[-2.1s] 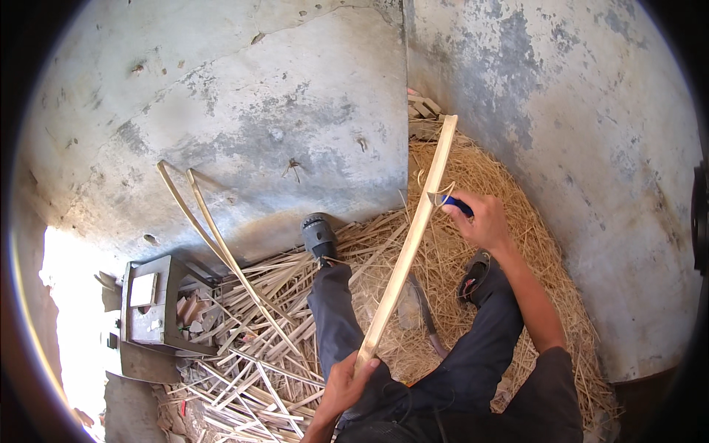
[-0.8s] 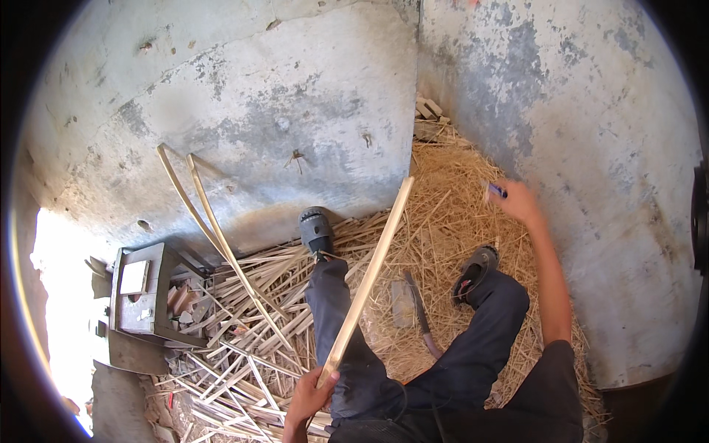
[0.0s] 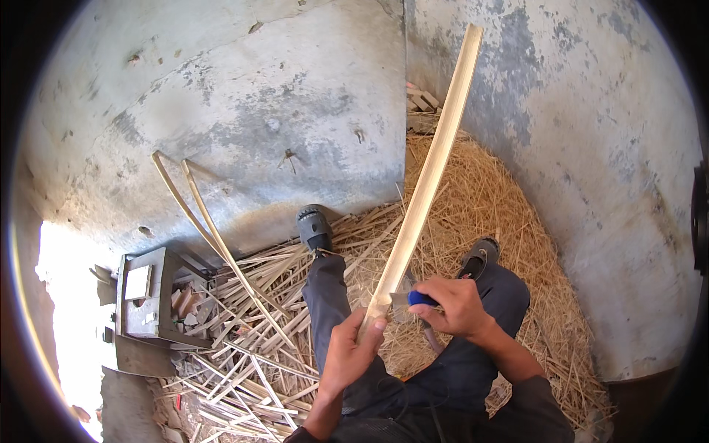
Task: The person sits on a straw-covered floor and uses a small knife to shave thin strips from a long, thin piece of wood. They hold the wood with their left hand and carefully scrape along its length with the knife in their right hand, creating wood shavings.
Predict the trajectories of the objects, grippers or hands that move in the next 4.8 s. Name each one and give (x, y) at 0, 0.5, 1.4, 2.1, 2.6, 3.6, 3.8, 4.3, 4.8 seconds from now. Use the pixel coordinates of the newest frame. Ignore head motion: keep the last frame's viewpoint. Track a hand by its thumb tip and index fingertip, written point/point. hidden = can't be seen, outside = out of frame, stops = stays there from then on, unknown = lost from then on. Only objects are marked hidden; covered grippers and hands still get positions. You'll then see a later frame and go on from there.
long pale bamboo strip: (423, 197) (433, 191) (444, 213) (426, 187) (426, 193) (426, 193) (427, 196) (438, 258) (421, 212)
small blue-handled knife: (417, 299) (407, 309) (487, 227) (405, 315) (417, 289) (405, 305) (407, 301) (520, 160) (442, 262)
left hand: (380, 319)/(385, 320) (393, 325)/(396, 324) (391, 344)/(387, 359) (390, 332)/(388, 326) (391, 331)/(381, 321) (392, 328)/(381, 316) (392, 332)/(376, 325) (380, 377)/(367, 369) (364, 332)/(369, 346)
right hand: (410, 307)/(418, 288) (399, 320)/(408, 301) (465, 235)/(471, 227) (397, 328)/(407, 304) (413, 295)/(422, 278) (396, 318)/(409, 300) (403, 305)/(415, 287) (506, 151)/(504, 157) (433, 266)/(439, 252)

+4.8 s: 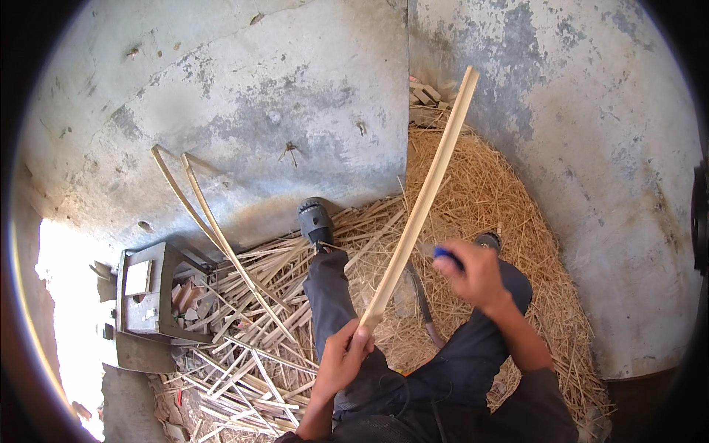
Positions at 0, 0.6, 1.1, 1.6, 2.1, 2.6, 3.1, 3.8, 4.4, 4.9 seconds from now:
long pale bamboo strip: (424, 205) (445, 184) (444, 184) (454, 223) (418, 182) (431, 184) (434, 184) (437, 202) (429, 236) (414, 242)
small blue-handled knife: (445, 256) (408, 299) (409, 295) (514, 193) (416, 303) (402, 300) (404, 296) (446, 245) (482, 167) (475, 145)
left hand: (366, 327)/(371, 341) (386, 314)/(391, 307) (386, 312)/(386, 300) (376, 344)/(384, 344) (371, 314)/(385, 331) (384, 317)/(383, 307) (380, 319)/(374, 302) (373, 340)/(372, 323) (364, 358)/(364, 342) (357, 359)/(357, 344)
right hand: (437, 260)/(442, 246) (401, 311)/(411, 291) (401, 305)/(413, 288) (501, 189)/(503, 192) (408, 309)/(418, 292) (395, 312)/(405, 293) (398, 306)/(410, 289) (433, 250)/(448, 240) (474, 166)/(480, 162) (465, 141)/(470, 140)

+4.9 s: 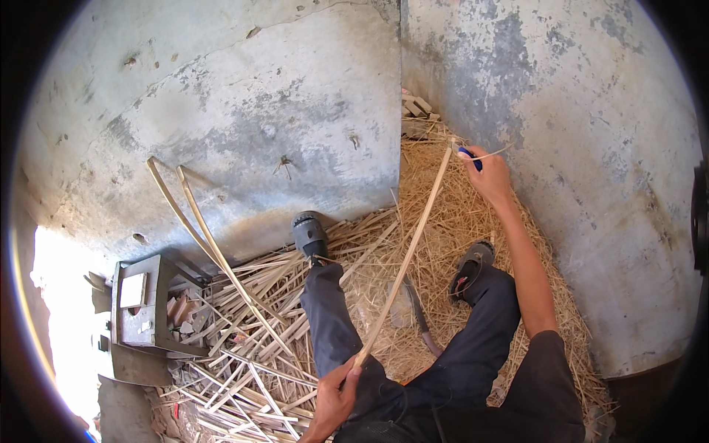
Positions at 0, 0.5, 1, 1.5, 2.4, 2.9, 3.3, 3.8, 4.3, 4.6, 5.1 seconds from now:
long pale bamboo strip: (411, 253) (397, 267) (389, 212) (413, 193) (424, 187) (424, 192) (426, 193) (427, 196) (428, 230) (444, 273) (415, 232)
small blue-handled knife: (469, 156) (476, 191) (459, 197) (404, 302) (397, 302) (400, 297) (403, 295) (410, 288) (449, 229) (512, 175) (490, 198)
left hand: (357, 369)/(357, 354) (343, 369)/(349, 388) (346, 336)/(367, 332) (362, 321)/(381, 333) (374, 322)/(385, 315) (372, 325)/(381, 315) (371, 328)/(380, 314) (372, 335)/(381, 326) (367, 359)/(377, 359) (366, 380)/(374, 387) (363, 355)/(377, 358)
right hand: (459, 152)/(464, 152) (466, 188)/(470, 195) (455, 204)/(452, 205) (399, 314)/(407, 294) (391, 313)/(403, 295) (394, 307)/(409, 288) (394, 306)/(410, 287) (410, 283)/(422, 268) (447, 226)/(453, 215) (506, 168)/(503, 174) (485, 172)/(464, 175)

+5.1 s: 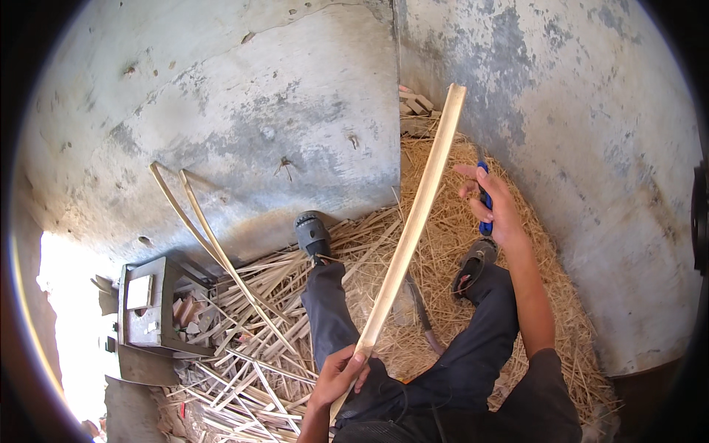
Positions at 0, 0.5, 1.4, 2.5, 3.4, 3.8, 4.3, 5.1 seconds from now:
long pale bamboo strip: (412, 230) (421, 232) (432, 235) (432, 175) (411, 145) (408, 148) (446, 182) (410, 160)
small blue-handled knife: (485, 195) (464, 182) (475, 185) (473, 193) (400, 264) (402, 258) (479, 172) (404, 254)
left hand: (361, 353)/(375, 357) (375, 329)/(388, 335) (375, 319)/(396, 331) (378, 297)/(394, 326) (378, 274)/(385, 296) (374, 277)/(380, 302) (379, 307)/(382, 332) (381, 291)/(378, 304)
right hand: (479, 169)/(459, 173) (445, 181)/(446, 190) (459, 184)/(458, 193) (475, 199)/(461, 196) (398, 276)/(404, 257) (399, 269)/(405, 250) (469, 176)/(469, 178) (398, 264)/(407, 246)

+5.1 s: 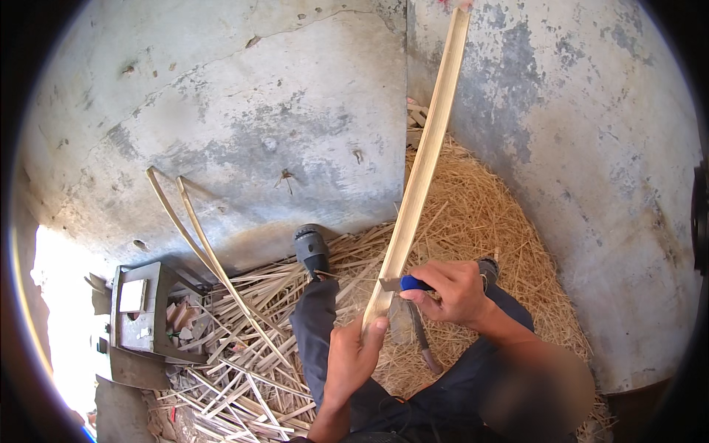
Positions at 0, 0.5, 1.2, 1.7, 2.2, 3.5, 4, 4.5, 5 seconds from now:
long pale bamboo strip: (419, 184) (415, 195) (399, 218) (395, 240) (394, 277) (394, 179) (402, 176) (402, 173) (409, 178)
small blue-handled knife: (409, 284) (421, 263) (417, 251) (430, 219) (448, 189) (403, 278) (384, 300) (385, 294) (389, 291)
left hand: (383, 319)/(378, 331) (376, 327)/(375, 342) (363, 346)/(362, 363) (357, 363)/(356, 383) (352, 388)/(351, 407) (342, 315)/(370, 333) (361, 311)/(374, 314) (364, 310)/(373, 310) (364, 311)/(369, 317)
right hand: (403, 295)/(412, 276) (414, 274)/(423, 257) (411, 259)/(420, 245) (419, 227)/(425, 218) (435, 193)/(441, 190) (396, 289)/(402, 266) (382, 313)/(391, 290) (382, 308)/(392, 287) (384, 302)/(394, 281)

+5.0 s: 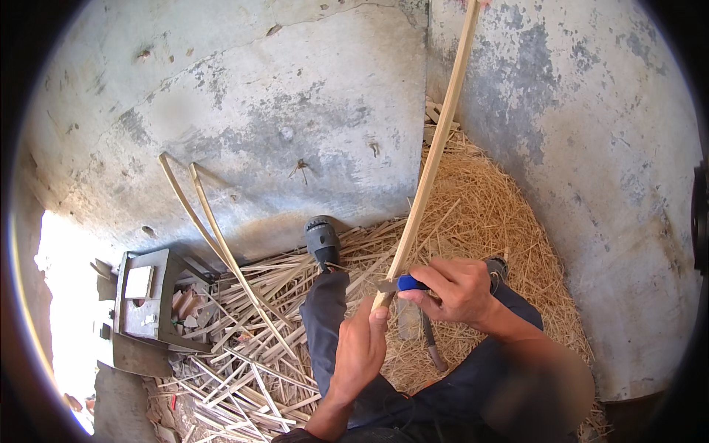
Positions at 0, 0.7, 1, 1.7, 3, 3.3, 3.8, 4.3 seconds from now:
long pale bamboo strip: (430, 172) (432, 178) (429, 191) (418, 219) (406, 256) (411, 265) (406, 273) (404, 265)
small blue-handled knife: (407, 284) (412, 276) (419, 262) (432, 231) (453, 180) (463, 172) stops
left hand: (380, 304)/(384, 310) (374, 316)/(373, 326) (371, 328)/(371, 335) (359, 351)/(360, 358) (343, 371)/(347, 381) (346, 380)/(349, 381) (341, 386)/(343, 385) (335, 381)/(332, 384)
right hand: (401, 295)/(413, 274) (403, 287)/(418, 268) (410, 274)/(425, 256) (423, 238)/(433, 223) (444, 185)/(450, 179) (451, 173)/(459, 169) (450, 175)/(459, 171) (460, 177)/(462, 180)

